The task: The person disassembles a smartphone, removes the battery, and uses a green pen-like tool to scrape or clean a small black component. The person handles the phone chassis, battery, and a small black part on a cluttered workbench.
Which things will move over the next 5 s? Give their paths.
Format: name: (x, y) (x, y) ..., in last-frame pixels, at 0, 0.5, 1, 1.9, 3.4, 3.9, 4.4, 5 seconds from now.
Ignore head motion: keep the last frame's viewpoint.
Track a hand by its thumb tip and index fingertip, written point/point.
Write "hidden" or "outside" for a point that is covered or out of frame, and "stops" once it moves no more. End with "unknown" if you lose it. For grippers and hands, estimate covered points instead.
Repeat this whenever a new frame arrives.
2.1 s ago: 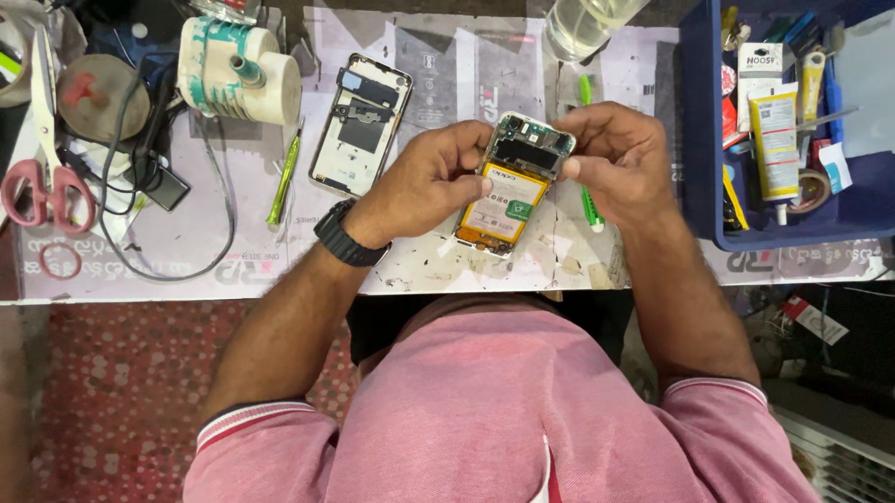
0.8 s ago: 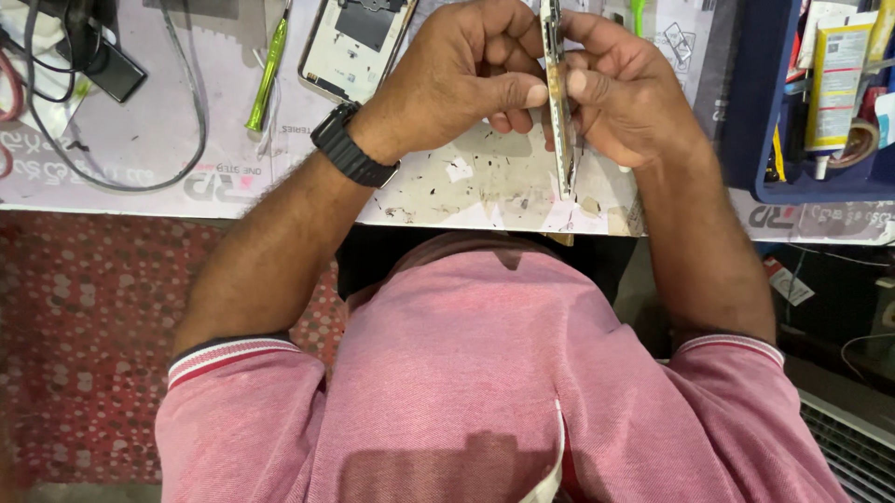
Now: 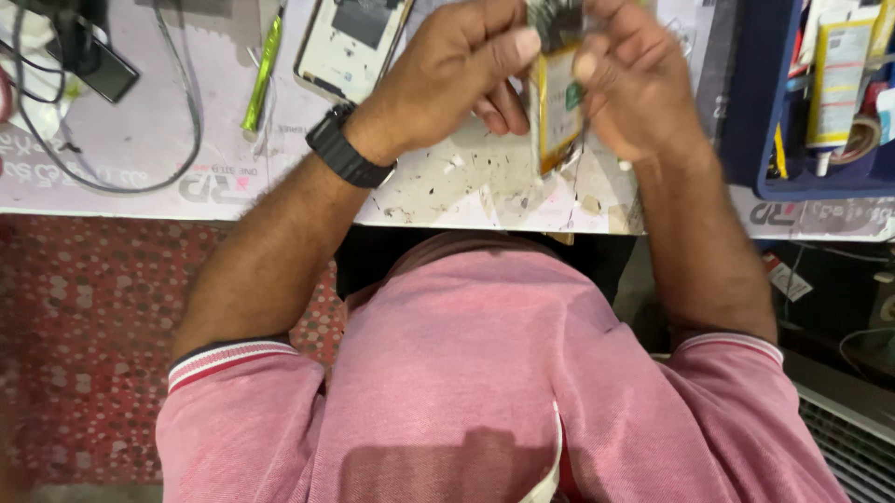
opened smartphone with yellow-edged battery: (558, 81) (547, 101) (538, 102) (501, 80) (514, 109) (514, 109) (518, 120) (523, 134)
left hand: (524, 45)/(536, 48) (513, 77)/(518, 89) (510, 87)/(508, 84) (471, 8)/(539, 42) unknown
right hand: (580, 62)/(575, 17) (594, 84)/(602, 73) (579, 88)/(573, 83) (596, 75)/(593, 53) (610, 90)/(618, 98) (626, 133)/(637, 136) (550, 133)/(564, 131) (568, 168)/(571, 125)

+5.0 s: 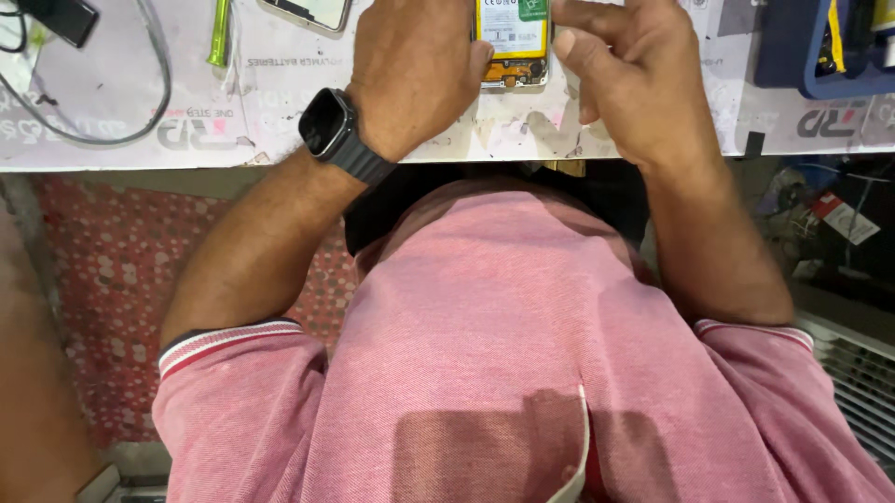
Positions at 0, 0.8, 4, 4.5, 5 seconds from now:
opened smartphone with yellow-edged battery: (513, 14) (515, 17) outside stops
right hand: (566, 45)/outside (546, 10)/(553, 22) outside unknown

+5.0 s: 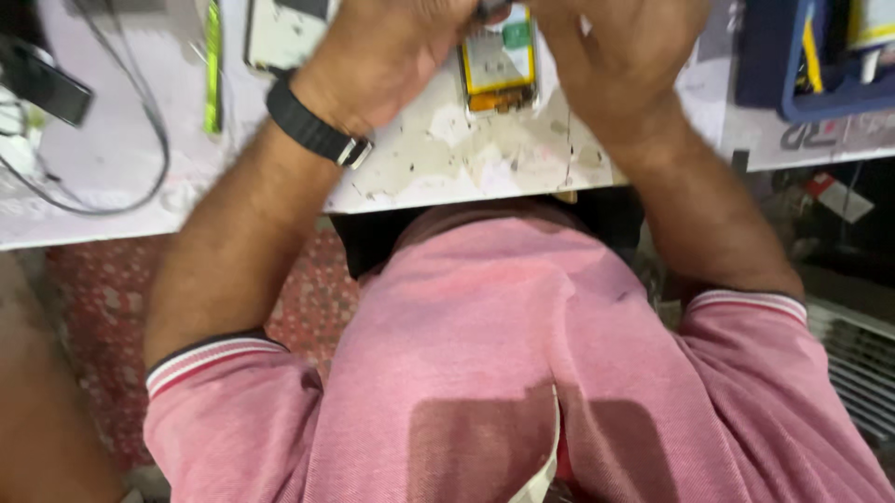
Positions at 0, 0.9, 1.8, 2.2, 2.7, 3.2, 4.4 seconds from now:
small black speaker module: (491, 8) (498, 36) (508, 74) (507, 60) (536, 56) (524, 114) (537, 99)
left hand: outside (428, 38)/(503, 11) (453, 97)/(522, 5) (448, 62)/(522, 6) unknown
right hand: outside (527, 71)/(569, 57) (517, 76)/(580, 19) (521, 66)/(560, 32) (579, 66)/(584, 63) (567, 94)/(566, 107) (551, 122)/(547, 68)

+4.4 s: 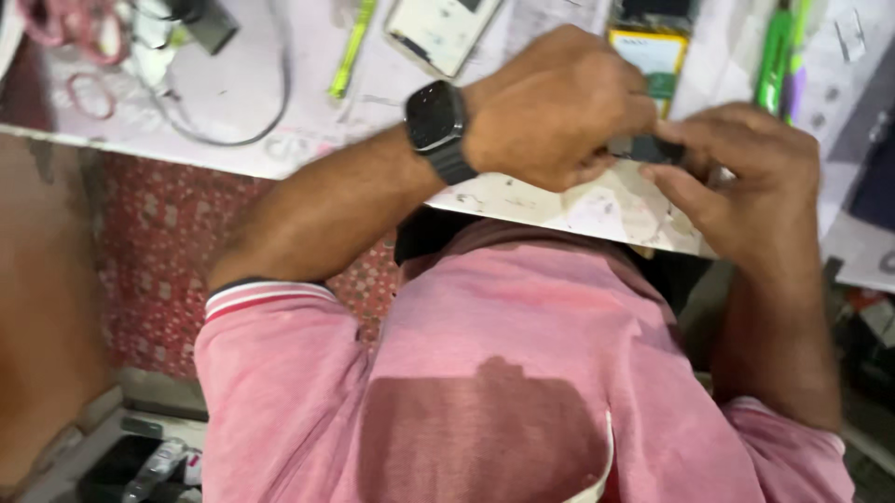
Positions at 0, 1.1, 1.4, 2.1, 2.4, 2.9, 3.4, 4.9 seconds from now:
small black speaker module: (646, 147) (653, 135) (643, 147) (671, 150) (674, 150) (671, 144) (664, 118) (663, 118)
green utility knife: (773, 70) (773, 70) (773, 70) (773, 70) (773, 70) (773, 70) (773, 70) (782, 129)
right hand: (649, 171)/(666, 121) (649, 158)/(679, 120) (639, 172)/(671, 146) (692, 156)/(702, 174) (689, 150)/(700, 171) (683, 149)/(693, 171) (781, 145)/(829, 134) (794, 121)/(821, 66)

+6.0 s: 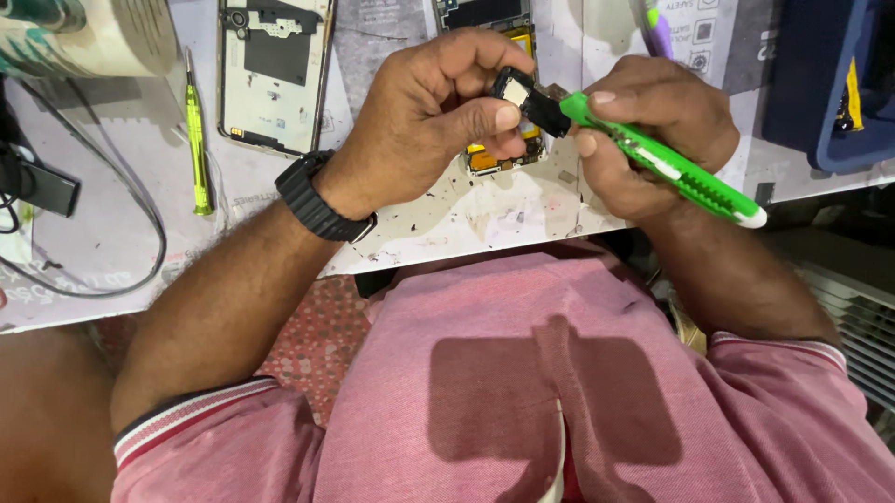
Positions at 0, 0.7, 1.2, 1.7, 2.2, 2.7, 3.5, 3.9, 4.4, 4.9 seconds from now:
green utility knife: (660, 159) (649, 148) (652, 152) (657, 150) (662, 140) (670, 145) (667, 136) (669, 130) (670, 132) (666, 140)
left hand: (511, 110)/(525, 77) (509, 108)/(523, 71) (510, 107)/(524, 74) (511, 106)/(523, 75) (508, 95)/(527, 52) (513, 96)/(529, 52) (511, 102)/(522, 64) stops
right hand: (579, 119)/(600, 97) (566, 125)/(585, 99) (564, 124)/(581, 104) (566, 123)/(580, 104) (567, 117)/(577, 94) (574, 110)/(589, 88) (564, 110)/(584, 87) stops

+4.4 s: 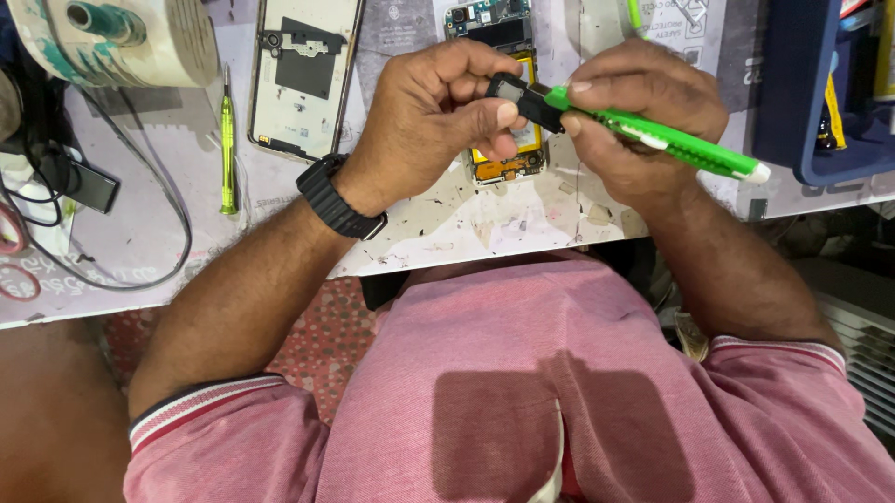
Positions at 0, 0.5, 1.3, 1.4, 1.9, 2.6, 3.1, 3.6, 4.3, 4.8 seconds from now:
small black speaker module: (526, 102) (525, 103) (525, 104) (528, 106) (528, 105) (526, 105) (526, 106) (518, 107) (504, 111) (507, 112)
green utility knife: (654, 134) (650, 140) (647, 144) (654, 141) (652, 139) (650, 140) (651, 140) (644, 144) (627, 148) (630, 149)
left hand: (511, 108)/(521, 73) (511, 107)/(521, 72) (512, 109)/(520, 77) (512, 111)/(520, 79) (510, 111)/(518, 80) (513, 111)/(519, 79) (513, 111)/(519, 78) (503, 112)/(513, 85) (492, 118)/(500, 88) (492, 117)/(501, 89)
right hand: (562, 117)/(571, 95) (558, 115)/(574, 95) (563, 119)/(573, 105) (562, 122)/(576, 105) (562, 119)/(574, 101) (563, 119)/(572, 100) (561, 119)/(572, 100) (558, 124)/(569, 106) (548, 132)/(556, 113) (550, 133)/(560, 115)

